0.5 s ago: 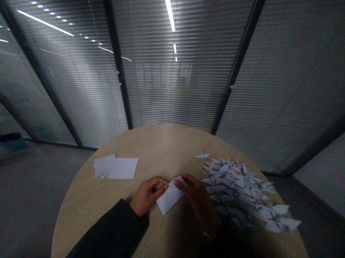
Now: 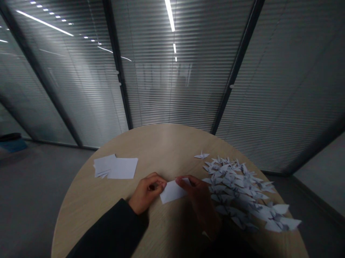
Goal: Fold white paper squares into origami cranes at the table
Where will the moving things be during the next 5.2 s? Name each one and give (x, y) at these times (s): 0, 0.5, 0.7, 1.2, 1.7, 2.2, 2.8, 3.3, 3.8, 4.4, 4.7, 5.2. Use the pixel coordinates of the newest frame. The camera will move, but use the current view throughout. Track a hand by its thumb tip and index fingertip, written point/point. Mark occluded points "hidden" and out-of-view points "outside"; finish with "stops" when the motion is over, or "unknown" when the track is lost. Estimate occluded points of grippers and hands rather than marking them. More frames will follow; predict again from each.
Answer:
white paper square with printed text: (174, 191) (187, 180) (178, 185) (170, 190) (165, 189) (158, 180) (157, 180) (160, 176) (160, 177) (162, 183) (164, 178) (161, 179)
left hand: (166, 183)/(167, 188) (157, 174)/(157, 177) (167, 182)/(164, 174) (169, 187)/(165, 190) (166, 181)/(161, 184) (157, 170)/(153, 174) (157, 169)/(154, 172) (148, 164)/(146, 164) (159, 180)/(162, 165) (167, 186)/(166, 170) (162, 175)/(163, 172) (162, 175)/(162, 175)

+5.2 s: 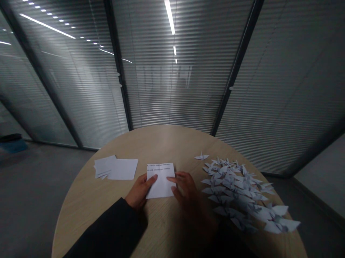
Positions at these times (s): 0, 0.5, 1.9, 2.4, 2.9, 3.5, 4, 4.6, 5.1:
white paper square with printed text: (161, 180) (162, 183) (167, 185) (166, 185) (165, 185) (166, 186) (168, 190) (168, 192) (169, 188)
left hand: (161, 176)/(162, 176) (162, 179)/(163, 180) (167, 197)/(167, 172) (167, 187)/(163, 177) (166, 184)/(162, 177) (164, 182)/(161, 178) (166, 184)/(164, 180) (166, 187)/(166, 183) (171, 194)/(163, 168)
right hand: (174, 187)/(168, 179) (168, 196)/(163, 192) (174, 185)/(176, 183) (173, 185)/(174, 180) (172, 184)/(174, 184) (174, 182)/(173, 184) (173, 183)/(170, 182) (172, 185)/(170, 187) (173, 183)/(171, 186)

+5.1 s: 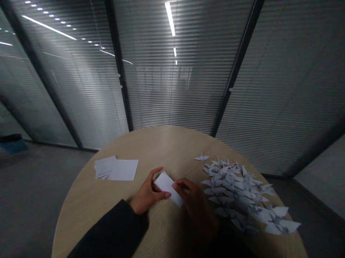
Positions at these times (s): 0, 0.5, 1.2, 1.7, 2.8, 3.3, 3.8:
white paper square with printed text: (169, 188) (169, 185) (167, 188) (166, 191) (163, 194) (166, 189) (167, 187)
left hand: (172, 195)/(163, 169) (166, 184)/(159, 166) (167, 183)/(166, 186) (165, 179)/(166, 183) (159, 173)/(156, 186) (165, 179)/(161, 193) (168, 182)/(164, 198)
right hand: (174, 184)/(172, 186) (173, 183)/(172, 187) (172, 186)/(170, 190) (170, 188)/(169, 193) (169, 192)/(168, 199) (171, 188)/(169, 191) (173, 185)/(171, 189)

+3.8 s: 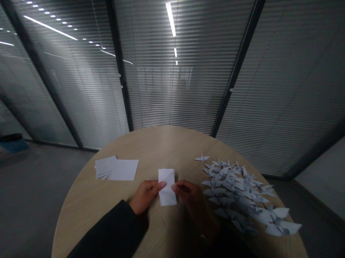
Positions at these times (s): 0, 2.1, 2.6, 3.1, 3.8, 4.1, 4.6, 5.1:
white paper square with printed text: (167, 187) (171, 179) (166, 187) (163, 193) (165, 193) (168, 193) (166, 199) (167, 201)
left hand: (168, 183)/(164, 198) (169, 184)/(168, 197) (166, 180)/(162, 190) (164, 177)/(162, 184) (165, 180)/(162, 169) (166, 185)/(166, 175) (171, 187)/(173, 179) (165, 191)/(175, 182)

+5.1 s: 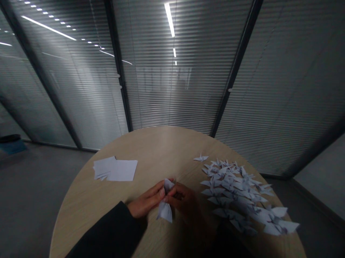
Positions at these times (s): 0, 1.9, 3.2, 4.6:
white paper square with printed text: (166, 201) (159, 196) (156, 196) (160, 200)
left hand: (164, 191)/(174, 182) (158, 173)/(158, 186) (158, 174)/(161, 179) (164, 180)/(162, 180)

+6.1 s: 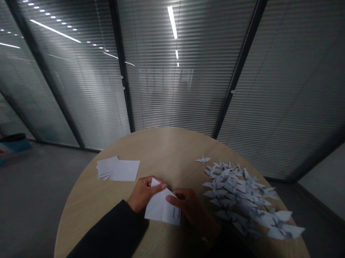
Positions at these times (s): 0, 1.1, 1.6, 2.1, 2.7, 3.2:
white paper square with printed text: (163, 204) (164, 203) (164, 212) (158, 197) (166, 193) (171, 209)
left hand: (169, 185)/(163, 188) (169, 186)/(162, 188) (171, 192)/(164, 194) (161, 177)/(154, 182) (164, 180)/(158, 180) (172, 196)/(168, 205)
right hand: (167, 197)/(175, 205) (168, 196)/(174, 204) (170, 195)/(174, 201) (174, 193)/(176, 199) (174, 185)/(176, 190) (175, 186)/(174, 191)

